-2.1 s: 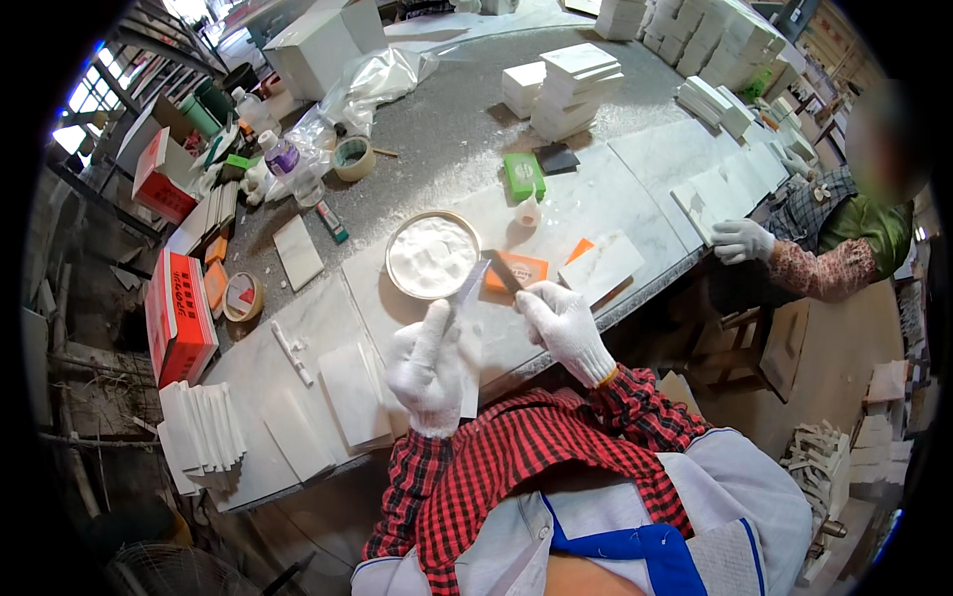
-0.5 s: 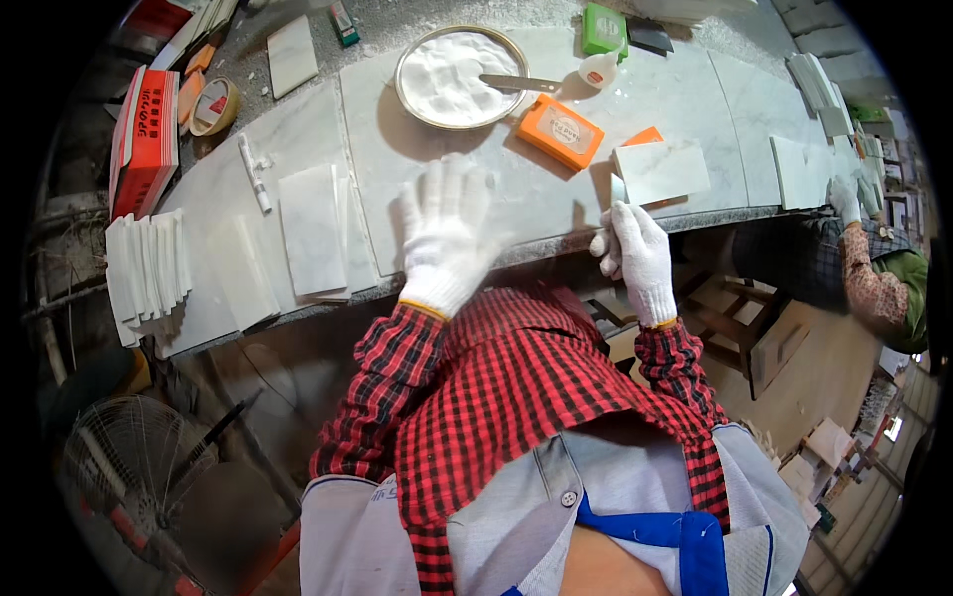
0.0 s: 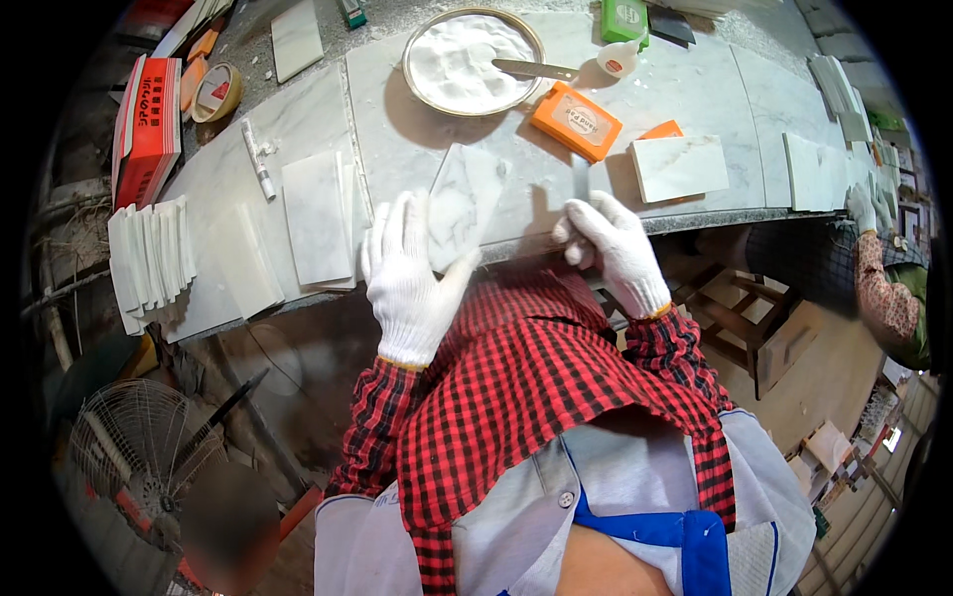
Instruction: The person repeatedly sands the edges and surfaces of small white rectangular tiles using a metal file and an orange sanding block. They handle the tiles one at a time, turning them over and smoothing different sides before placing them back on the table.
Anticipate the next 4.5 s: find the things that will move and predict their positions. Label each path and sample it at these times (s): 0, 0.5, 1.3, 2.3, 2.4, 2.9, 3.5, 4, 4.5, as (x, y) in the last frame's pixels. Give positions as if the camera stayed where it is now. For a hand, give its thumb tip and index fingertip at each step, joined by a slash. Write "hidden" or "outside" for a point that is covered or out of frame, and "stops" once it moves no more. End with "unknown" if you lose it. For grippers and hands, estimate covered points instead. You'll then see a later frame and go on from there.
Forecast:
white marble tile: (463, 209) (462, 228) (455, 192) (516, 232) (521, 232) (529, 227) (528, 184) (526, 193) (536, 196)
short flat metal blade: (581, 180) (530, 166) (505, 113) (498, 149) (500, 144) (491, 165) (557, 127) (499, 134) (507, 132)
left hand: (461, 247)/(426, 195) (479, 233)/(424, 172) (430, 186)/(445, 135) (474, 230)/(480, 163) (476, 230)/(481, 164) (478, 232)/(485, 171) (472, 210)/(483, 148) (475, 216)/(484, 151) (483, 222)/(499, 160)
right hand: (575, 203)/(564, 215) (527, 187)/(506, 197) (528, 133)/(512, 105) (518, 169)/(511, 131) (520, 165)/(514, 128) (518, 181)/(508, 145) (572, 148)/(553, 119) (519, 159)/(512, 124) (520, 169)/(512, 131)

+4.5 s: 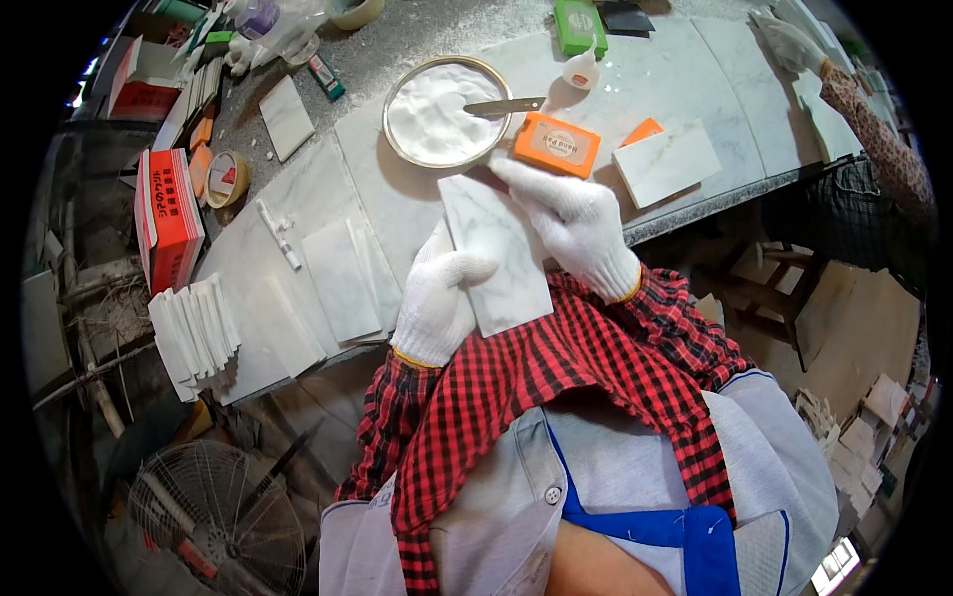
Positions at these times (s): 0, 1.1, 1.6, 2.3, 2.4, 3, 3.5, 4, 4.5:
white marble tile: (497, 253) (482, 227) (465, 255) (535, 285) (548, 283) (573, 275) (574, 276) (489, 277) (463, 270)
short flat metal blade: (488, 177) (543, 151) (476, 140) (475, 151) (475, 151) (475, 151) (475, 151) (475, 151) (482, 141)
left hand: (484, 265)/(490, 202) (487, 253)/(467, 206) (400, 234)/(440, 208) (491, 226)/(535, 220) (507, 227)/(549, 225) (531, 213)/(595, 221) (529, 213)/(582, 214) (432, 241)/(475, 218) (405, 233)/(447, 213)
right hand: (508, 209)/(492, 176) (568, 173)/(545, 135) (481, 139)/(486, 113) (551, 197)/(546, 187) (587, 195)/(577, 185) (627, 231)/(613, 213) (616, 215)/(619, 183) (484, 161)/(497, 120) (505, 147)/(511, 136)

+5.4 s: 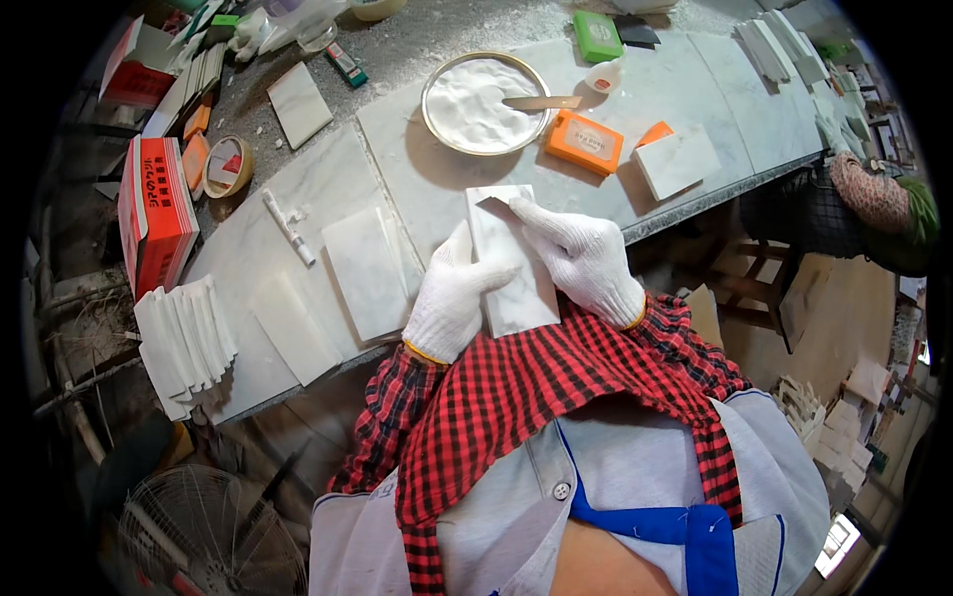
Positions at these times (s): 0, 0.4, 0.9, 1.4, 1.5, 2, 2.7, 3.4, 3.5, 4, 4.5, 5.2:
white marble tile: (512, 261) (515, 258) (513, 256) (510, 248) (506, 243) (506, 248) (508, 248) (508, 251) (508, 254) (486, 233) (472, 250) (458, 273)
short flat metal blade: (503, 210) (504, 199) (500, 207) (496, 218) (535, 168) (510, 190) (498, 185) (487, 203) (485, 210) (536, 176) (504, 125) (503, 139)
left hand: (510, 261)/(511, 216) (515, 262)/(512, 211) (511, 259)/(508, 207) (509, 250)/(504, 203) (507, 249)/(502, 201) (505, 247)/(501, 205) (508, 250)/(501, 207) (507, 252)/(500, 204) (507, 255)/(498, 207) (482, 238)/(472, 194) (471, 256)/(454, 210) (395, 241)/(415, 213)
right hand: (530, 228)/(514, 197) (529, 216)/(512, 181) (526, 220)/(507, 185) (537, 222)/(509, 193) (549, 201)/(528, 171) (533, 223)/(524, 176) (526, 221)/(510, 180) (520, 218)/(498, 182) (517, 231)/(495, 195) (552, 202)/(538, 175) (523, 139)/(514, 112) (439, 194)/(441, 186)

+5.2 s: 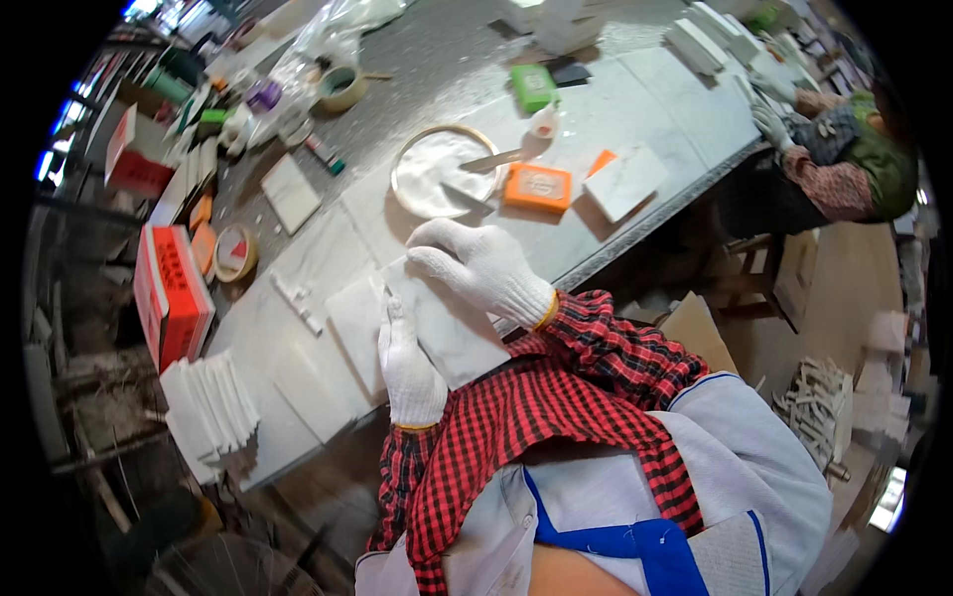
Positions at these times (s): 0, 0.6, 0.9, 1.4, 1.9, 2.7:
white marble tile: (447, 320) (525, 273) (518, 268) (515, 271) (516, 278) (508, 296)
dark sandpaper piece: (569, 73) (569, 73) (569, 73) (575, 58) (601, 226) (541, 260)
left hand: (389, 299)/(405, 274) (530, 313)/(483, 244) (515, 298)/(490, 244) (511, 308)/(487, 243) (509, 311)/(490, 254) (513, 296)/(496, 253)
right hand: (419, 254)/(421, 247) (558, 244)/(541, 238) (622, 95)/(601, 62) (589, 58)/(577, 45) (618, 237)/(603, 214) (537, 287)/(524, 263)

